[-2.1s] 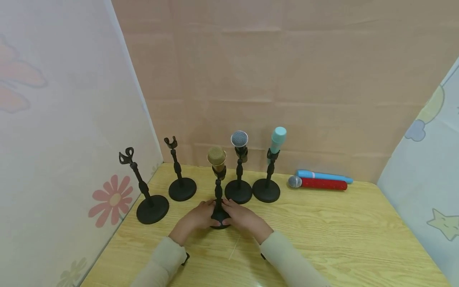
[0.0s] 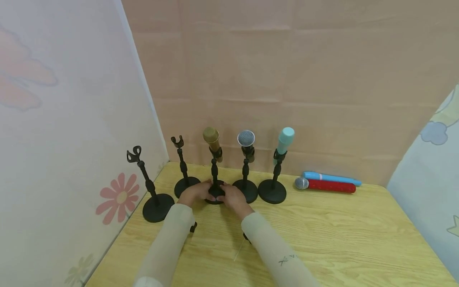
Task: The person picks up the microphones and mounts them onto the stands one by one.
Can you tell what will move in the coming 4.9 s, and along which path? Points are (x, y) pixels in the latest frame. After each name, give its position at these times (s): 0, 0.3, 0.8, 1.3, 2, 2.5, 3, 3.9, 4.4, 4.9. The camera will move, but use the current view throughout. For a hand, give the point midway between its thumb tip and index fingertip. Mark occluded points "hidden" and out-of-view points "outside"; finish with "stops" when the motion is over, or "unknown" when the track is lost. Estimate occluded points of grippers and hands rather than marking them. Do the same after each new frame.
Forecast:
black microphone stand: (184, 171) (184, 171) (184, 171) (184, 171) (184, 171) (184, 171) (185, 172) (184, 172) (184, 175) (183, 181)
red microphone with silver mesh head: (325, 185) (325, 185) (325, 185) (325, 185) (325, 185) (325, 185) (325, 185) (326, 187) (331, 195) (334, 193)
left hand: (217, 192) (217, 190) (217, 190) (207, 193) (190, 193) (187, 192) (189, 190) (190, 188) (190, 192) (189, 199)
right hand: (221, 194) (221, 193) (222, 194) (243, 198) (296, 197) (312, 198) (324, 195) (330, 190) (329, 197) (330, 194)

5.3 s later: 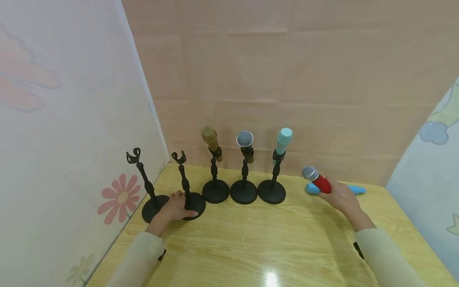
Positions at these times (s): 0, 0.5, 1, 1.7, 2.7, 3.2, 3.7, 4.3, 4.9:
black microphone stand: (186, 188) (202, 201) (217, 211) (237, 226) (255, 234) (260, 237) (266, 239) stops
red microphone with silver mesh head: (328, 189) (324, 190) (316, 189) (312, 189) (298, 187) (283, 183) (279, 184) (282, 186) (279, 194)
left hand: (192, 206) (207, 220) (223, 234) (241, 248) (258, 258) (263, 260) (268, 261) stops
right hand: (328, 193) (323, 188) (314, 186) (308, 187) (292, 186) (278, 184) (270, 183) (270, 185) (276, 189)

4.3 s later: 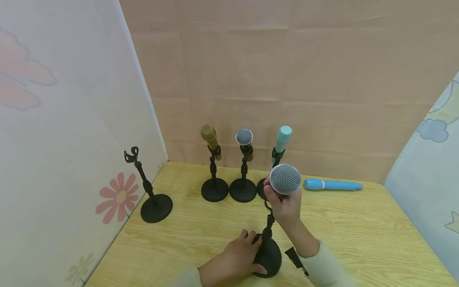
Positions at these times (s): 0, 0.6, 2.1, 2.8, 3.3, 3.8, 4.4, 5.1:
red microphone with silver mesh head: (283, 185) (280, 194) (278, 197) (274, 198) (277, 203) (278, 200) stops
left hand: (269, 260) (268, 262) (268, 264) (268, 262) (269, 262) (269, 262) (270, 261) (271, 245)
right hand: (270, 184) (276, 188) (278, 191) (273, 194) (267, 195) (264, 201) (271, 203) (283, 228)

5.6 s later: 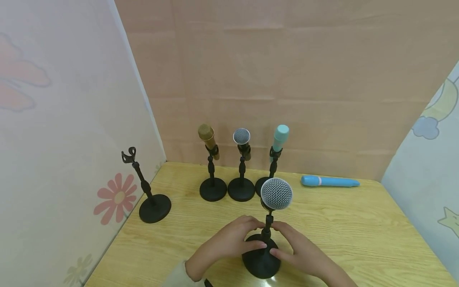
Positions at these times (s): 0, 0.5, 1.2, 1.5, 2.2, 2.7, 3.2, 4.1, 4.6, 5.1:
left hand: (270, 240) (275, 239) (277, 239) (276, 240) (276, 240) (277, 240) (276, 240) (279, 245) (280, 244) (280, 242)
right hand: (272, 239) (267, 249) (266, 259) (267, 263) (268, 263) (268, 266) (269, 268) (269, 264) stops

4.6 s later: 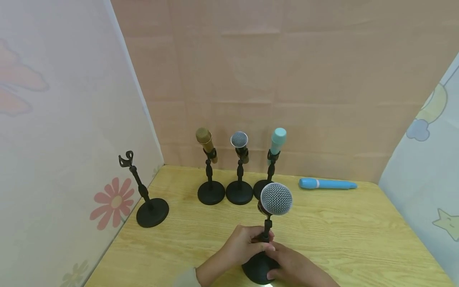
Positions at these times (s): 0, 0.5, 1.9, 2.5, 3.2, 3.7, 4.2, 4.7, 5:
red microphone with silver mesh head: (275, 201) (275, 201) (275, 201) (273, 211) (273, 212) (272, 211) (272, 211) (269, 209) (264, 206)
left hand: (278, 247) (278, 244) (275, 244) (276, 243) (276, 243) (275, 244) (270, 252) (262, 263) (260, 261)

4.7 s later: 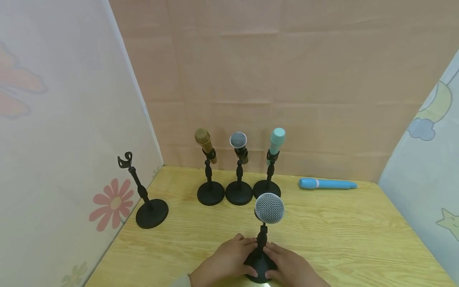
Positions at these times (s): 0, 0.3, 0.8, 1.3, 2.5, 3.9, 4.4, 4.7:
black microphone stand: (262, 243) (258, 241) (251, 237) (245, 233) (219, 223) (202, 212) (198, 209) (195, 204)
red microphone with silver mesh head: (268, 210) (264, 206) (255, 201) (246, 197) (213, 187) (196, 177) (191, 175) (187, 172)
left hand: (262, 264) (259, 261) (253, 257) (246, 253) (225, 244) (210, 231) (206, 230) (203, 226)
right hand: (268, 267) (265, 264) (258, 259) (252, 255) (227, 244) (210, 231) (206, 228) (203, 224)

